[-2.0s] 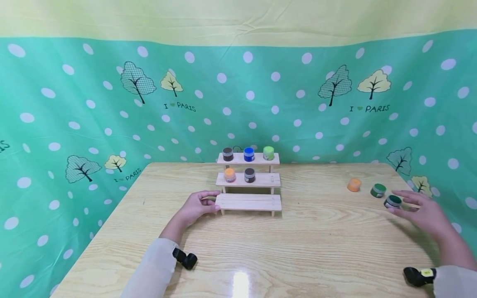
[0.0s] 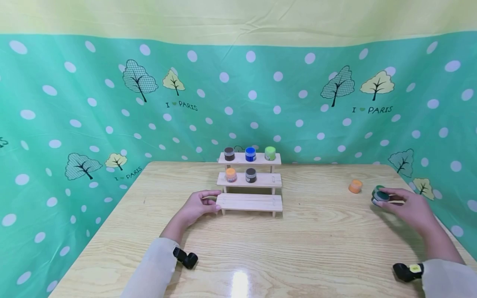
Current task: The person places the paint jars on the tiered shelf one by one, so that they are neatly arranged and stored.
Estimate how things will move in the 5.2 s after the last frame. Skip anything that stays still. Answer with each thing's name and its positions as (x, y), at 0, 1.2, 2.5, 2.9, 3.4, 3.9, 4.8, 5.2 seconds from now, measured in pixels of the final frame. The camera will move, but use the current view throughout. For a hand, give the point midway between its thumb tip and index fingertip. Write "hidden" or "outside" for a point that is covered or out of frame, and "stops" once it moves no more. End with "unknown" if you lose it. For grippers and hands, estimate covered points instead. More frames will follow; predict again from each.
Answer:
dark teal paint jar: (380, 198) (344, 191) (296, 179) (286, 175) (275, 175) stops
right hand: (379, 198) (343, 191) (293, 180) (282, 175) (271, 175) (269, 175) (289, 175) (302, 176)

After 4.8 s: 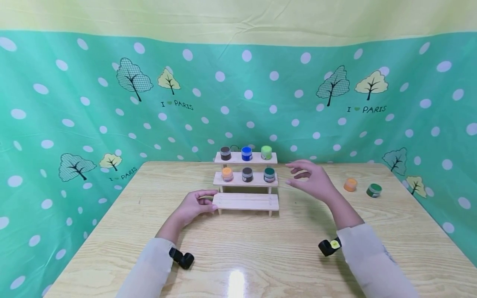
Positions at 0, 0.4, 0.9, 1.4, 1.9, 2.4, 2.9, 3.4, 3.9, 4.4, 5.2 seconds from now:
right hand: (285, 175) (298, 175) (317, 177) (333, 179) (350, 181) (365, 183) (379, 184) (382, 185) (383, 188) (377, 190) (374, 189)

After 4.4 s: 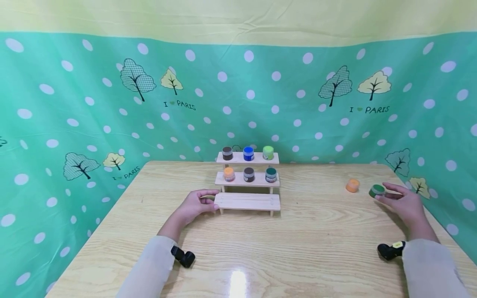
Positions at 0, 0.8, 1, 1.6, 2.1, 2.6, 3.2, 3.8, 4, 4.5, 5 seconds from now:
green paint jar: (377, 191) (377, 192) (374, 191) (366, 187) (357, 186) (345, 187) (326, 191) (305, 193) (297, 193) (280, 194) (261, 198)
right hand: (380, 190) (377, 190) (374, 189) (367, 186) (358, 185) (346, 187) (325, 191) (304, 193) (296, 194) (278, 195) (257, 199)

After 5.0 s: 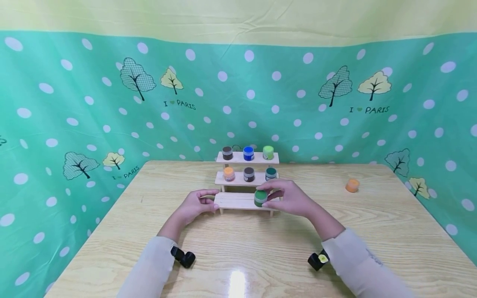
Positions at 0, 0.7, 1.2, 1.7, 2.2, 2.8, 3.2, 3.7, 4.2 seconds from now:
green paint jar: (261, 198) (245, 196) (239, 197) stops
right hand: (257, 199) (241, 196) (235, 198) (234, 199) (240, 198) (256, 197) (268, 196) (283, 195) (300, 194)

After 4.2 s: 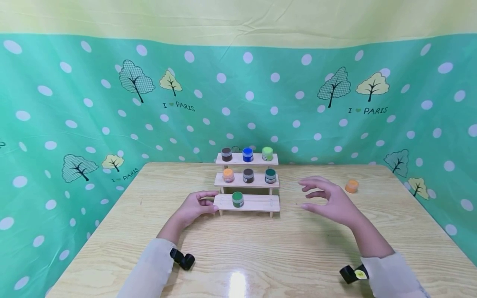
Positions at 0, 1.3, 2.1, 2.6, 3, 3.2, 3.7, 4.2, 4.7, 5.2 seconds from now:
orange paint jar: (352, 186) (352, 186) (352, 186) (352, 186) (352, 186) (352, 186) (352, 186) (352, 187) (349, 187) (341, 187)
right hand: (299, 195) (338, 188) (353, 185) (355, 183) (353, 183) (353, 184) (350, 185) (351, 186) (348, 185) (340, 187)

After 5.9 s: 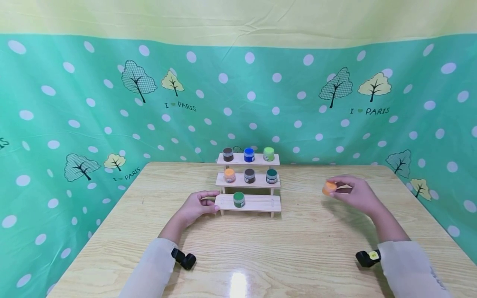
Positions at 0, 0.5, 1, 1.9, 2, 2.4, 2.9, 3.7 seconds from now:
orange paint jar: (329, 189) (318, 191) (305, 193) (280, 197) (278, 197) (269, 198) (261, 201) (260, 200)
right hand: (328, 189) (316, 192) (302, 194) (277, 198) (275, 198) (265, 200) (256, 203) (257, 202)

